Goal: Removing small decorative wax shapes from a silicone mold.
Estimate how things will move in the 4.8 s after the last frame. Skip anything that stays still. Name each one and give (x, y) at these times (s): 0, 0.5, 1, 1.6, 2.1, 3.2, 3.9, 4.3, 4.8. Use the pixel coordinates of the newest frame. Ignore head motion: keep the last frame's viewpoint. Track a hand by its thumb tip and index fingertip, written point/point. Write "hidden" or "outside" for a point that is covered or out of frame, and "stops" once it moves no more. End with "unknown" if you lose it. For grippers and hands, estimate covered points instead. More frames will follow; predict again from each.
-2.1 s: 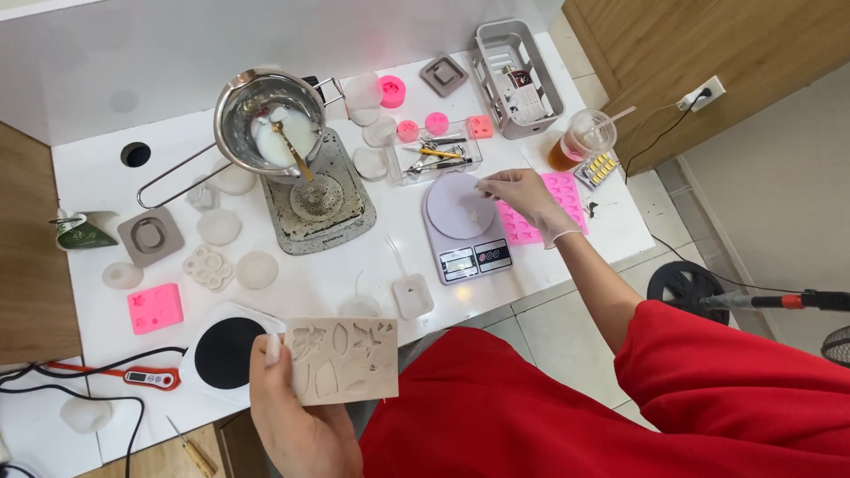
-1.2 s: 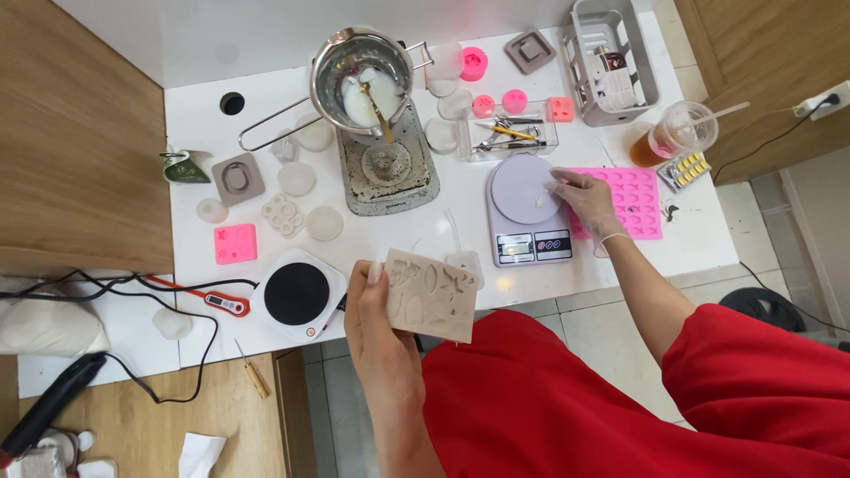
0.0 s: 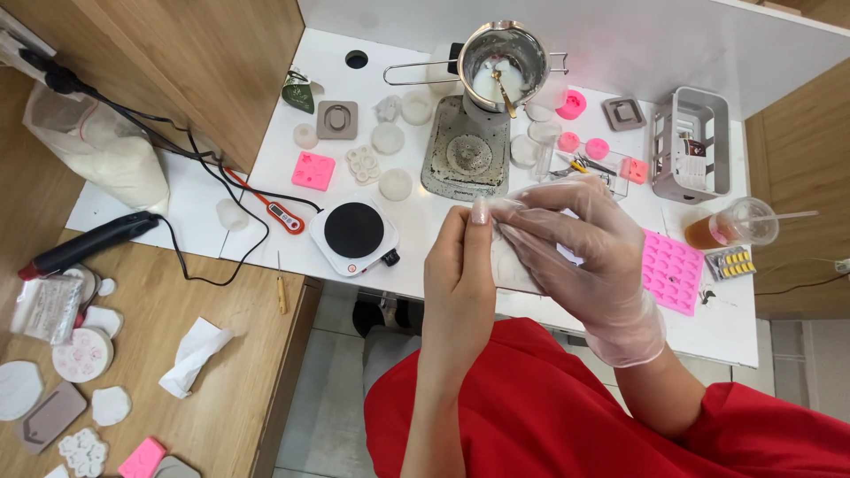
beige silicone mold with leaf and star cavities: (510, 252) (519, 272) (516, 269) (506, 257) (511, 253) (523, 268) (532, 111) (495, 74) (494, 77)
left hand: (481, 209)/(501, 254) (490, 233)/(502, 267) (505, 243)/(520, 252) (499, 250)/(512, 246) (502, 254)/(514, 250) (486, 234)/(499, 267) (524, 65)/(516, 100) (486, 40)/(481, 66) (489, 35)/(485, 65)
right hand: (499, 223)/(504, 219) (517, 249)/(529, 221) (510, 268)/(521, 239) (506, 271)/(518, 234) (513, 271)/(528, 236) (514, 259)/(528, 228) (538, 77)/(542, 64) (528, 44)/(529, 33) (519, 48)/(515, 39)

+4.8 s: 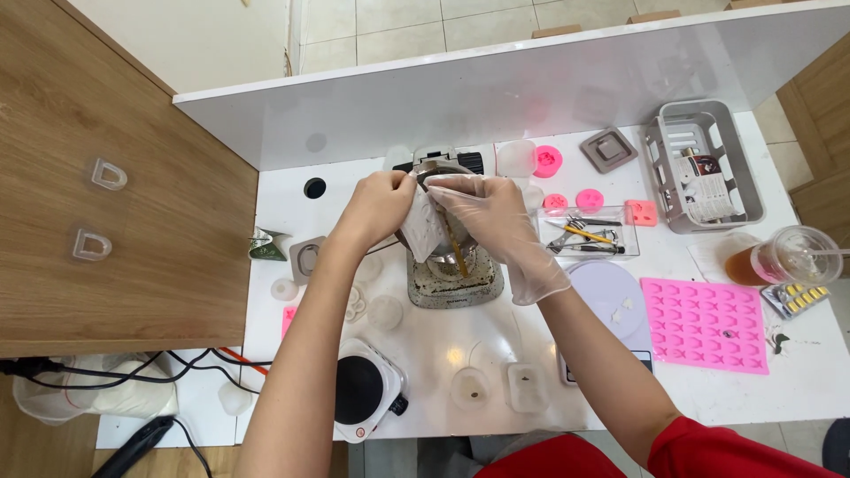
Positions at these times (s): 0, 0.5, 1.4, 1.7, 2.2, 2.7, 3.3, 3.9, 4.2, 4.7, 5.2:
beige silicone mold with leaf and star cavities: (424, 226) (425, 229) (417, 234) (417, 233) (389, 227) (383, 336) outside outside outside outside outside
left hand: (407, 180)/(416, 202) (416, 180)/(425, 206) (408, 189)/(417, 217) (402, 189)/(411, 212) (364, 193)/(381, 209) (330, 304)/(356, 298) outside outside outside outside outside
right hand: (436, 200)/(430, 188) (434, 194)/(432, 183) (426, 200)/(420, 189) (431, 197)/(420, 189) (431, 204)/(422, 195) (412, 304)/(395, 283) (397, 453)/(376, 437) outside outside outside outside

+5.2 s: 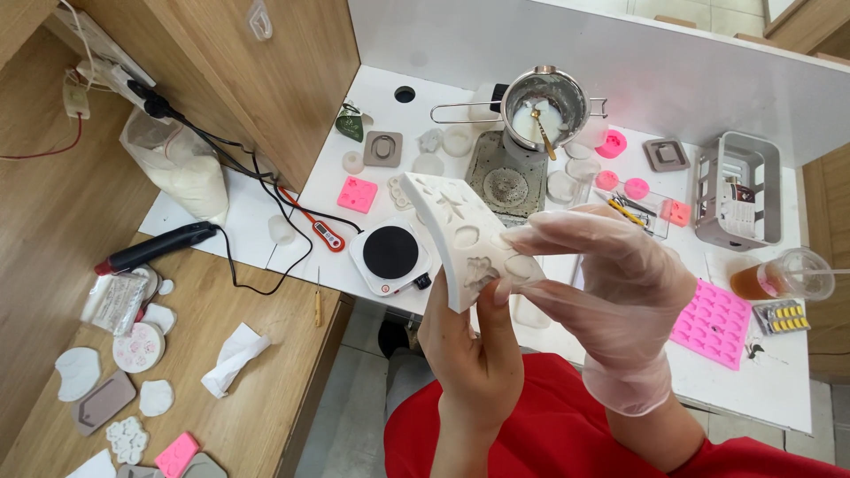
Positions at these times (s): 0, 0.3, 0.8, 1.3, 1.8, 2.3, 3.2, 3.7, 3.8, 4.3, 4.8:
beige silicone mold with leaf and star cavities: (467, 239) (481, 247) (498, 257) (505, 256) (509, 250) (508, 225) (548, 200) (545, 206) (544, 209) (510, 223) (517, 216)
left hand: (498, 283)/(494, 260) (515, 286)/(497, 251) (535, 297)/(522, 276) (550, 300)/(535, 282) (550, 296)/(536, 277) (510, 284)/(522, 271) (521, 267)/(540, 275) (505, 254)/(528, 260) (504, 252)/(527, 255) (476, 253)/(506, 253) (465, 243)/(482, 237)
right hand: (519, 297)/(558, 231) (528, 303)/(557, 238) (529, 314)/(563, 259) (535, 291)/(567, 265) (544, 293)/(583, 257) (563, 314)/(627, 246) (573, 215)/(607, 143) (576, 224)/(599, 132) (571, 228)/(603, 128) (541, 243)/(506, 190) (522, 254)/(554, 196)

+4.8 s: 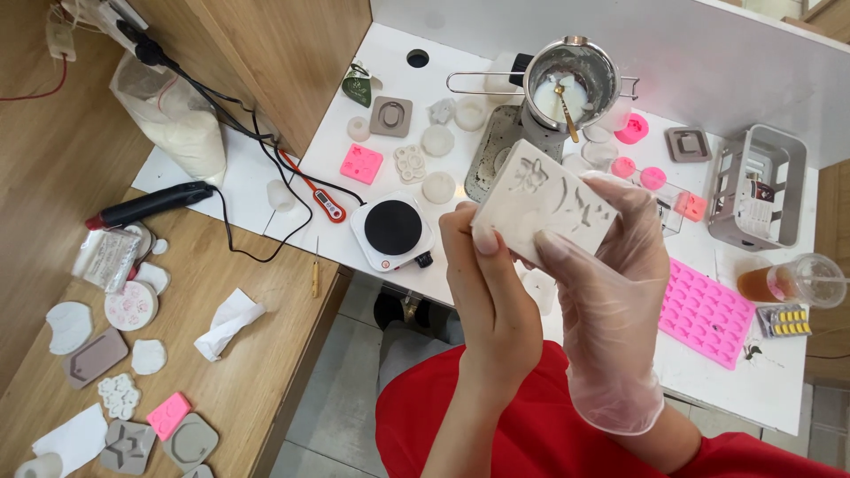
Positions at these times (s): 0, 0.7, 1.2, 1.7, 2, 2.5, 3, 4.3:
beige silicone mold with leaf and star cavities: (545, 206) (510, 218) (502, 224) (514, 230) (526, 227) (496, 233) (548, 233) (556, 242)
small white wax leaf: hidden hidden hidden (517, 215) (540, 195) (693, 168) (656, 262) hidden
left hand: (486, 232)/(502, 225) (467, 236)/(494, 239) (484, 236)/(504, 238) (496, 238)/(512, 237) (494, 225)/(509, 225) (449, 215)/(464, 211) (511, 200)/(526, 194) (517, 216)/(516, 206)
right hand: (545, 247)/(586, 186) (508, 258)/(528, 219) (508, 261)/(534, 214) (531, 235)/(543, 205) (560, 190)/(558, 171) (716, 167)/(707, 156) (666, 262)/(667, 254) (707, 218)/(658, 204)

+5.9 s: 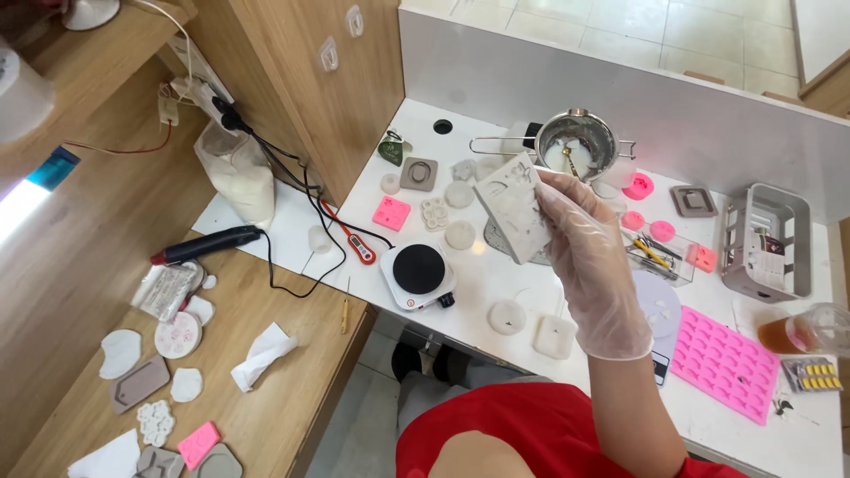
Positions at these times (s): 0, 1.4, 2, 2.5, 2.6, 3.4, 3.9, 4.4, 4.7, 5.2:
beige silicone mold with leaf and star cavities: (515, 207) (523, 225) (491, 238) (485, 252) (489, 248) (476, 255) (474, 255) (474, 242) (471, 231) (459, 228)
long white wax leaf: hidden hidden hidden hidden hidden hidden hidden (499, 230) (502, 225) (558, 187)
left hand: outside (501, 239)/(537, 239) (492, 257)/(507, 237) (489, 276)/(500, 242) (494, 272)/(503, 239) (479, 274)/(495, 250) (482, 268)/(492, 239) (483, 251)/(490, 240) (468, 235)/(481, 222) (438, 237)/(467, 242)
right hand: (546, 191)/(538, 175) (607, 215)/(615, 182) (514, 284)/(529, 239) (512, 293)/(529, 255) (516, 292)/(534, 255) (507, 284)/(516, 249) (507, 276)/(516, 250) (515, 245)/(514, 226) (514, 218)/(510, 207) (583, 187)/(565, 176)

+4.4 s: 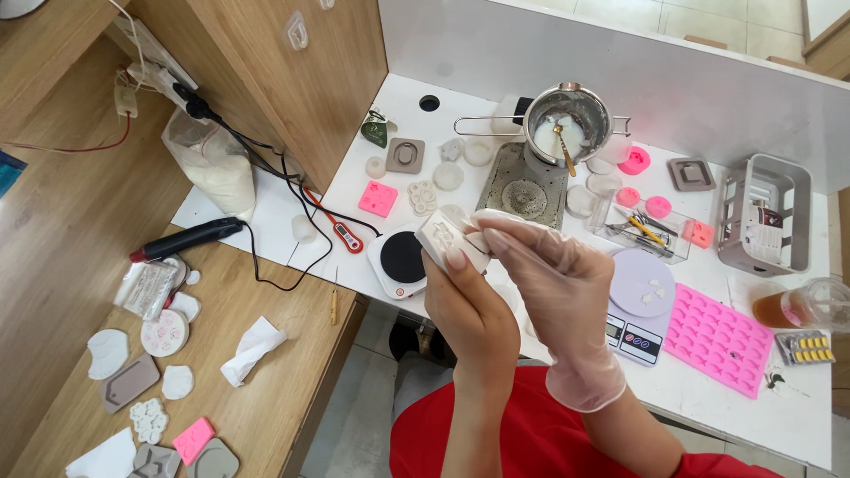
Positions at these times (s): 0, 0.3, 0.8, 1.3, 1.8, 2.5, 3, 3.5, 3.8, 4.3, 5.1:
beige silicone mold with leaf and star cavities: (449, 244) (446, 230) (435, 225) (447, 227) (446, 230) (460, 231) (470, 223) (475, 219) (475, 220) (485, 221) (475, 260)
long white wax leaf: (475, 228) (480, 221) (541, 174) (575, 162) (572, 164) (605, 172) (728, 257) (674, 280) (672, 283) (667, 283) hidden
left hand: (457, 255)/(466, 240) (442, 236)/(458, 220) (413, 237)/(445, 240) (419, 243)/(447, 253) (417, 245)/(446, 258) (426, 249)/(458, 261) (444, 234)/(464, 241) (453, 230)/(461, 232) (453, 230)/(456, 229) (459, 230)/(473, 241) (426, 284)/(435, 257)
right hand: (493, 245)/(491, 223) (493, 213)/(488, 201) (567, 174)/(548, 161) (616, 179)/(585, 156) (606, 184)/(584, 159) (622, 182)/(619, 165) (734, 255)/(746, 250) (674, 283)/(680, 278) (673, 284)/(675, 278) (669, 288)/(672, 279) (537, 227)/(504, 199)

